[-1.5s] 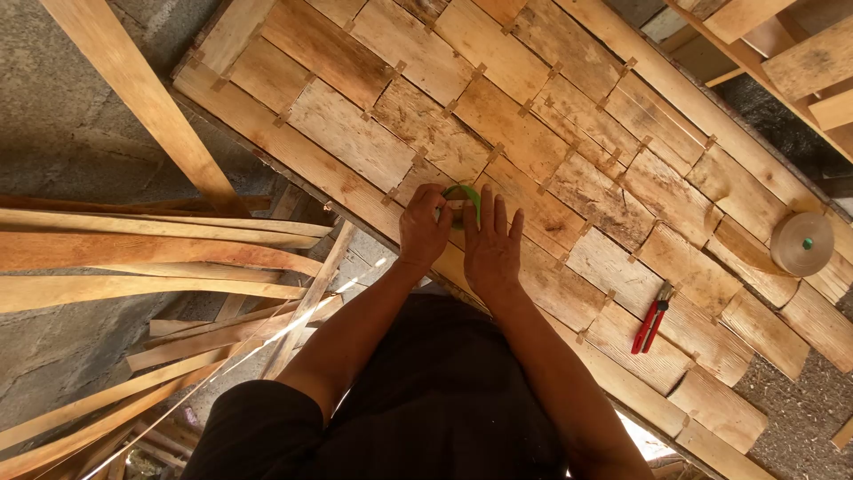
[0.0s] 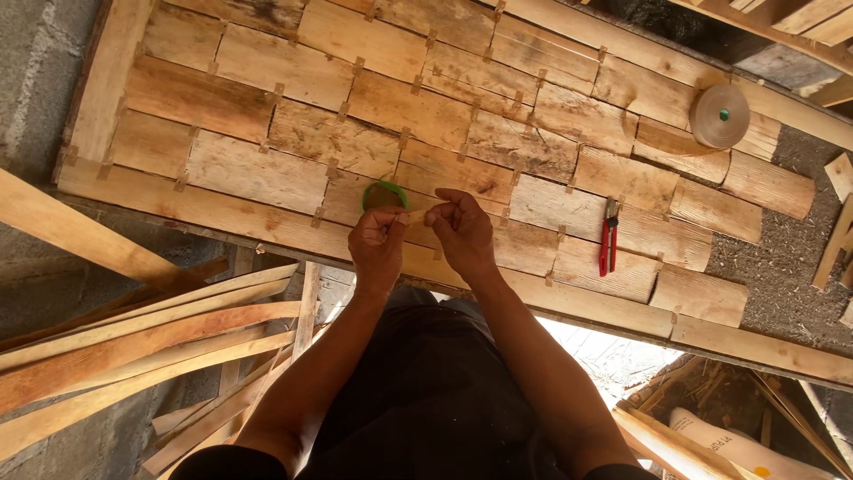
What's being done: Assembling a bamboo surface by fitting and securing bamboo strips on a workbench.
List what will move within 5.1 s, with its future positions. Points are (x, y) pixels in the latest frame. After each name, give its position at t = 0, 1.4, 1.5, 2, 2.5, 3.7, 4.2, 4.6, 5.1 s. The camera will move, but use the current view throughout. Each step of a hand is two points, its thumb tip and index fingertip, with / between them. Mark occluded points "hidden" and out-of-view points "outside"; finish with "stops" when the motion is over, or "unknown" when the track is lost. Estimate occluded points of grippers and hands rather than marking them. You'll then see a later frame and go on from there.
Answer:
small piece of brown tape: (418, 215) (578, 154) (587, 122) (570, 77) (569, 81) (568, 86) (566, 89) (568, 79) (566, 79)
left hand: (404, 216)/(401, 219) (528, 228)/(503, 201) (512, 236)/(488, 213) (507, 264)/(493, 245) (536, 224)/(529, 202) (565, 152)/(568, 108) stops
right hand: (430, 216)/(436, 193) (579, 154)/(587, 136) (586, 128)/(593, 109) (573, 79)/(576, 60) (571, 83)/(575, 63) (568, 89)/(574, 69) (570, 89)/(575, 70) (560, 88)/(576, 67) (562, 85)/(579, 68)

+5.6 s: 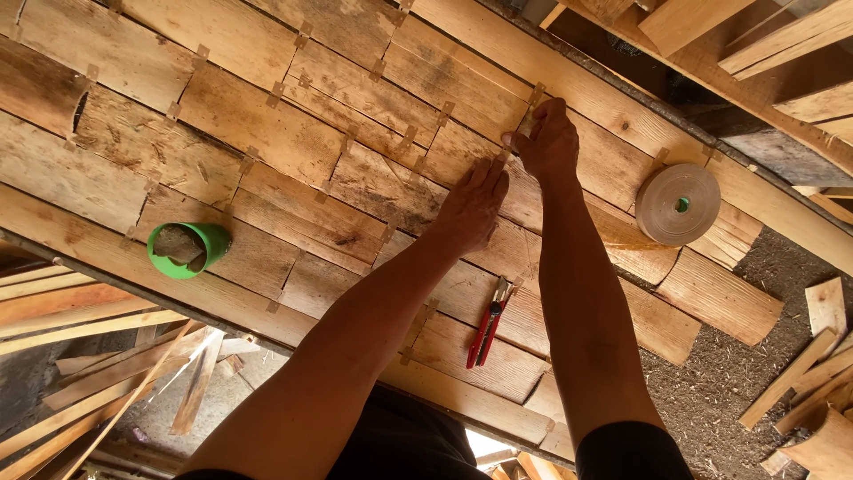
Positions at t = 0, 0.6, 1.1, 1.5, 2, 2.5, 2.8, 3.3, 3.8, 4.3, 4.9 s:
left hand: (493, 222)/(502, 168) (495, 222)/(498, 167) (494, 222)/(497, 168) (494, 221)/(497, 167) (486, 223)/(492, 168) (441, 321)/(431, 275) (370, 382)/(344, 334) (357, 391)/(324, 340) (340, 389)/(330, 354) (337, 403)/(323, 368) (359, 393)/(312, 382)
right hand: (503, 137)/(538, 117) (505, 140)/(535, 118) (500, 137)/(533, 114) (511, 132)/(536, 115) (499, 150)/(529, 113) (487, 146)/(524, 104) (491, 135)/(537, 102) (442, 346)/(455, 328) (487, 432)/(533, 436) (521, 440)/(550, 439) (698, 415)/(724, 416)

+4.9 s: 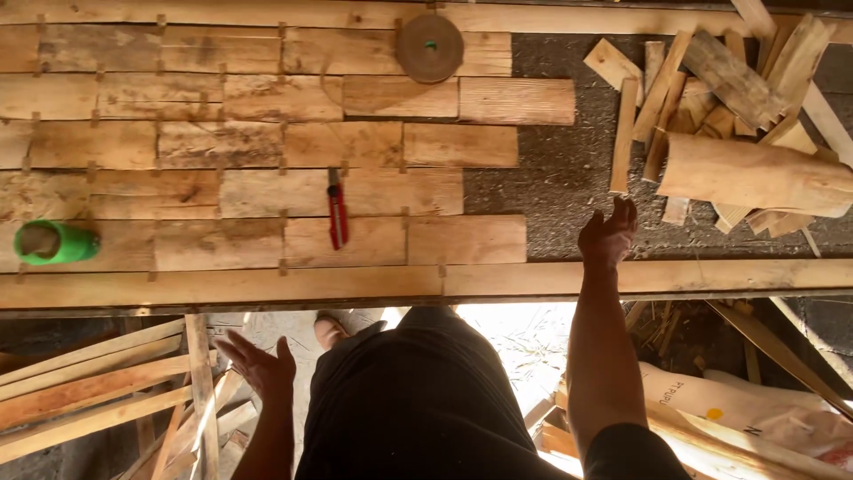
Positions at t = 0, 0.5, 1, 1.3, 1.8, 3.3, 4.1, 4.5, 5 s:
red utility knife: (336, 209) (336, 209) (336, 209) (336, 209) (336, 209) (336, 209) (341, 211) (339, 210) (455, 222)
flat bamboo strip: (624, 135) (624, 135) (624, 135) (624, 135) (641, 117) (642, 96) (599, 169) (597, 168) (589, 171)
brown bamboo strip: (664, 127) (664, 127) (668, 130) (684, 123) (678, 99) stops
left hand: (285, 335)/(227, 327) (340, 382)/(295, 383) (349, 358)/(311, 356) (347, 355)/(310, 353) (345, 354)/(308, 355) (327, 346)/(300, 342) (359, 231)/(332, 225) (354, 233)/(336, 231) (443, 242)/(431, 234)
right hand: (599, 210)/(619, 197) (636, 187)/(667, 170) (656, 194)/(669, 205) (672, 172)/(681, 178) (614, 150)/(648, 133) (643, 121)/(638, 128) (583, 209)/(605, 200) (577, 211)/(593, 200) (471, 223)/(468, 213)

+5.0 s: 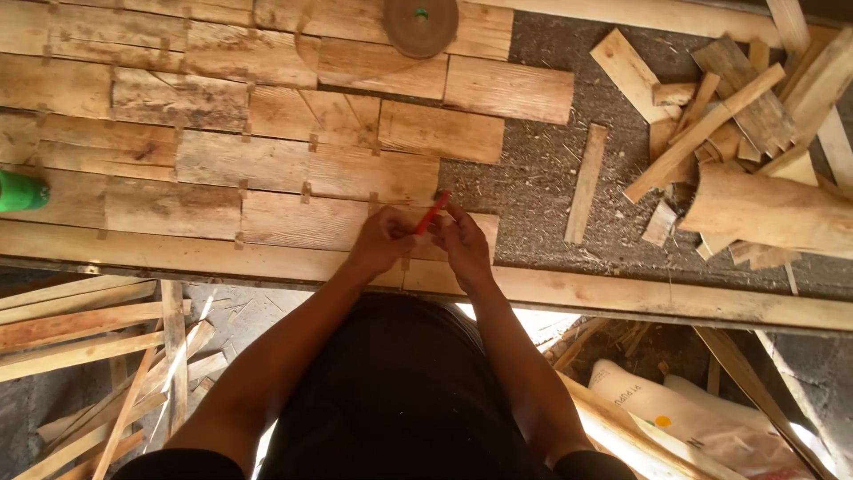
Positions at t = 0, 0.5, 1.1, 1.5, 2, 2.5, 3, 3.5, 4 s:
red utility knife: (431, 216) (587, 226) (556, 223) (578, 217) (580, 162) (578, 161) (583, 160) stops
flat bamboo strip: (585, 183) (591, 185) (577, 176) (575, 185) (577, 174) (578, 167) stops
left hand: (416, 236)/(404, 225) (499, 261)/(486, 243) (508, 265)/(503, 241) (521, 255)/(543, 225) (533, 240)/(552, 221) (528, 239)/(553, 223) (527, 239)/(554, 224) (529, 241)/(558, 224) (535, 243)/(557, 226)
right hand: (447, 222)/(446, 208) (573, 233)/(593, 234) (547, 233)/(566, 230) (580, 219)/(589, 212) (576, 175)/(596, 147) (575, 181)/(593, 153) (583, 182)/(598, 151) (587, 158)/(596, 142) (590, 170)/(600, 151)

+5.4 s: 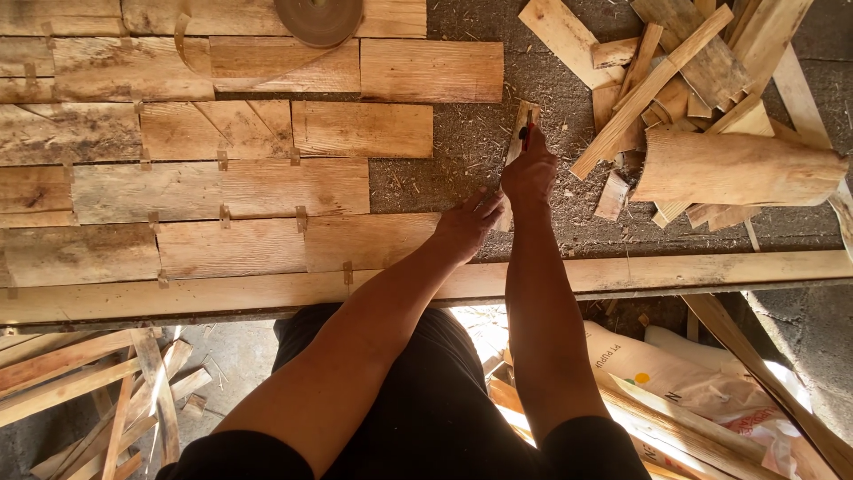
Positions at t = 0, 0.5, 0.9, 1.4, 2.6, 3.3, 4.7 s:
red utility knife: (526, 135) (524, 147) (521, 160) (517, 175) (511, 203) (509, 209) (499, 249)
right hand: (524, 162)/(533, 129) (522, 174)/(534, 141) (521, 180)/(525, 151) (515, 195)/(524, 166) (514, 222)/(514, 197) (515, 229)/(513, 200) (501, 270)/(508, 241)

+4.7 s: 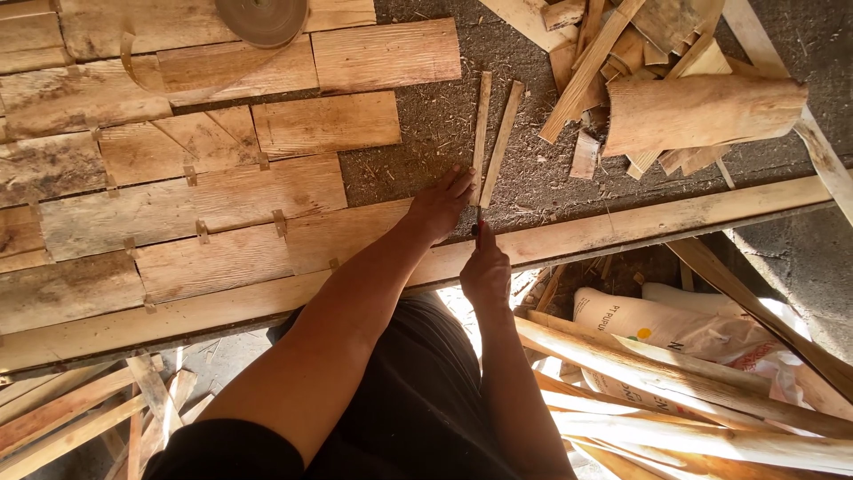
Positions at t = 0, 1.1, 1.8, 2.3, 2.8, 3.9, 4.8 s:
red utility knife: (478, 229) (540, 198) stops
flat bamboo strip: (480, 137) (493, 147) (493, 129) (405, 113) (259, 83) (242, 81) (469, 153)
left hand: (450, 205)/(473, 183) (338, 241)/(334, 232) (254, 157)/(227, 124) (248, 130)/(238, 96) (255, 128)/(228, 95) (250, 136)/(222, 90) (351, 187)/(343, 160)
right hand: (482, 248)/(486, 220) (476, 192)/(491, 172) (484, 178)/(499, 172) (434, 147)/(438, 136) (313, 95)/(306, 84) (290, 84)/(284, 76) (464, 191)/(470, 187)

